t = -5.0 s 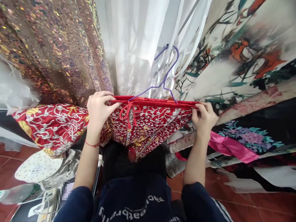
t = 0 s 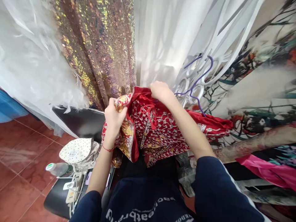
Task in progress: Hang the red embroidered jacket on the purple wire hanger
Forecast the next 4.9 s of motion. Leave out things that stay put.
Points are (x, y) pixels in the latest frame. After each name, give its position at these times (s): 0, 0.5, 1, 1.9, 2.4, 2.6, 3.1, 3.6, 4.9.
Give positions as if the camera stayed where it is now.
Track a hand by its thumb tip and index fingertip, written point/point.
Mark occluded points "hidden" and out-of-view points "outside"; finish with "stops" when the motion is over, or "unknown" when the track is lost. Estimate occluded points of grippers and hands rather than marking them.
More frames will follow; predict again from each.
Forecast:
red and gold embroidered jacket: (126, 123) (134, 125) (147, 132) (147, 126) (145, 128) (145, 129) (150, 126) (151, 126) (144, 120)
red embroidered skirt: (166, 131) (166, 131) (166, 131) (180, 127) (184, 126) (185, 126) (188, 125) stops
left hand: (124, 108)/(119, 105) (133, 114)/(134, 108) (152, 107)/(147, 101) (173, 89)/(165, 97) (170, 91)/(161, 98) (169, 92)/(159, 99) (181, 86)/(170, 94) (181, 86)/(171, 96) (131, 110)/(132, 105)
right hand: (151, 96)/(149, 95) (161, 83)/(157, 82) (158, 98)/(155, 97) (199, 104)/(197, 120) (193, 107)/(193, 117) (185, 108)/(189, 115) (183, 105)/(183, 109) (183, 106)/(183, 109) (186, 106)/(186, 110)

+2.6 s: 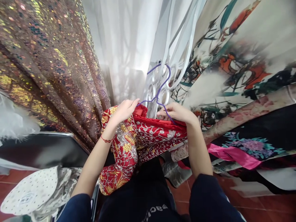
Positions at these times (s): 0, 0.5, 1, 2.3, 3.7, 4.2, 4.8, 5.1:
red and gold embroidered jacket: (121, 145) (126, 140) (127, 141) (119, 133) (109, 136) (117, 127) (112, 125) (111, 127)
left hand: (139, 100)/(130, 109) (149, 94)/(140, 104) (149, 94)/(141, 105) (103, 124)/(104, 117) (118, 100)/(111, 108) (114, 109)/(114, 103) (99, 102)/(98, 99) (112, 107)/(107, 102)
right hand: (156, 115)/(161, 120) (154, 113)/(156, 115) (154, 114)/(155, 115) (157, 113)/(158, 116) (185, 108)/(183, 110) (179, 119)/(179, 119) (177, 121)/(175, 122) (177, 120)/(174, 121)

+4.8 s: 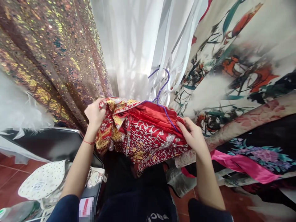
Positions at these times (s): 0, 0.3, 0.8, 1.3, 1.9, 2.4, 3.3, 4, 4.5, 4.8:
red and gold embroidered jacket: (115, 123) (114, 126) (115, 128) (121, 133) (120, 141) (119, 139) (124, 122) (133, 126) (133, 125) (139, 125)
red embroidered skirt: (153, 139) (153, 139) (153, 139) (153, 139) (153, 139) (153, 139) (156, 145) (168, 148) (155, 144) (160, 145)
left hand: (105, 103)/(104, 100) (116, 108)/(112, 103) (119, 109)/(111, 116) (138, 113)/(126, 117) (135, 115)/(124, 122) (136, 113)/(126, 120) (183, 127)/(185, 120) (187, 116)/(188, 114) (179, 150)/(174, 136) (179, 131)/(172, 128)
right hand: (178, 123)/(177, 124) (178, 123)/(176, 124) (183, 116)/(180, 118) (175, 124)/(174, 124) (180, 115)/(178, 117) (183, 121)/(183, 122) (185, 132)/(185, 133) (214, 149)/(207, 146) (196, 158)/(191, 156) (214, 151)/(206, 150)

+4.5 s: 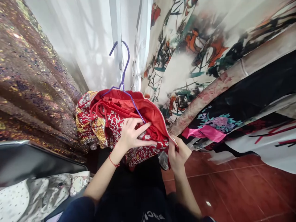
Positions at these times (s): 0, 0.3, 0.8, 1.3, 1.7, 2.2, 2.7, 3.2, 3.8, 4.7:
red and gold embroidered jacket: (104, 120) (112, 119) (128, 117) (120, 119) (121, 120) (119, 120) (120, 123) (125, 125) (121, 125) (125, 123)
red embroidered skirt: (132, 136) (137, 135) (129, 162) stops
left hand: (155, 135)/(149, 123) (154, 117)/(147, 115) (146, 116)/(148, 112) (145, 134)/(144, 128) (140, 130)/(140, 126) (135, 128)/(134, 125) (133, 130)/(131, 131) (126, 124)/(126, 124) (114, 134)/(106, 137) (128, 139)/(126, 135)
right hand: (170, 139)/(166, 138) (183, 129)/(178, 130) (192, 146)/(187, 148) (146, 139)/(143, 138) (137, 146)/(136, 146) (155, 115)/(153, 114) (165, 127)/(163, 126) (161, 137)/(166, 146) (148, 129)/(159, 123) (144, 105)/(148, 99)

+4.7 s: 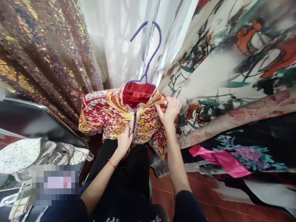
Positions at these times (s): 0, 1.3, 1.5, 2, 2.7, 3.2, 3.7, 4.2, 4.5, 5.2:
red and gold embroidered jacket: (132, 117) (133, 114) (134, 113) (135, 116) (135, 114) (135, 115) (135, 115) (136, 113) stops
left hand: (130, 133)/(130, 129) (112, 138)/(113, 138) (115, 146)/(115, 146) (114, 159)/(114, 149) (120, 157)/(119, 148) (120, 155)/(120, 148) (120, 156)/(120, 149) (122, 157)/(121, 150) stops
right hand: (156, 104)/(163, 98) (132, 143)/(131, 142) (130, 148)/(128, 148) (127, 155)/(128, 154) (121, 160)/(123, 156) (121, 162)/(123, 159) (122, 160)/(123, 157) (123, 159)/(124, 158) (122, 159)/(124, 159) (121, 166)/(121, 170)

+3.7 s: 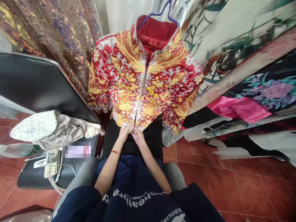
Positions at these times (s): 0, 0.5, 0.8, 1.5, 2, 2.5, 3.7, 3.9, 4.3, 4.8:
left hand: (132, 124)/(130, 120) (134, 125)/(131, 121) (134, 126)/(131, 121) (134, 125)/(132, 122) (135, 128)/(134, 125) (135, 129)/(133, 125) (137, 105)/(138, 105) (138, 104)/(138, 105) (138, 102)/(139, 103) (124, 73)/(124, 75)
right hand: (134, 128)/(135, 126) (136, 127)/(136, 126) (135, 126)/(135, 128) (135, 131)/(134, 136) (134, 128)/(135, 132) (136, 126)/(136, 130) (138, 94)/(135, 98) (139, 84)/(135, 86) (143, 62)/(136, 62) (143, 58)/(140, 71)

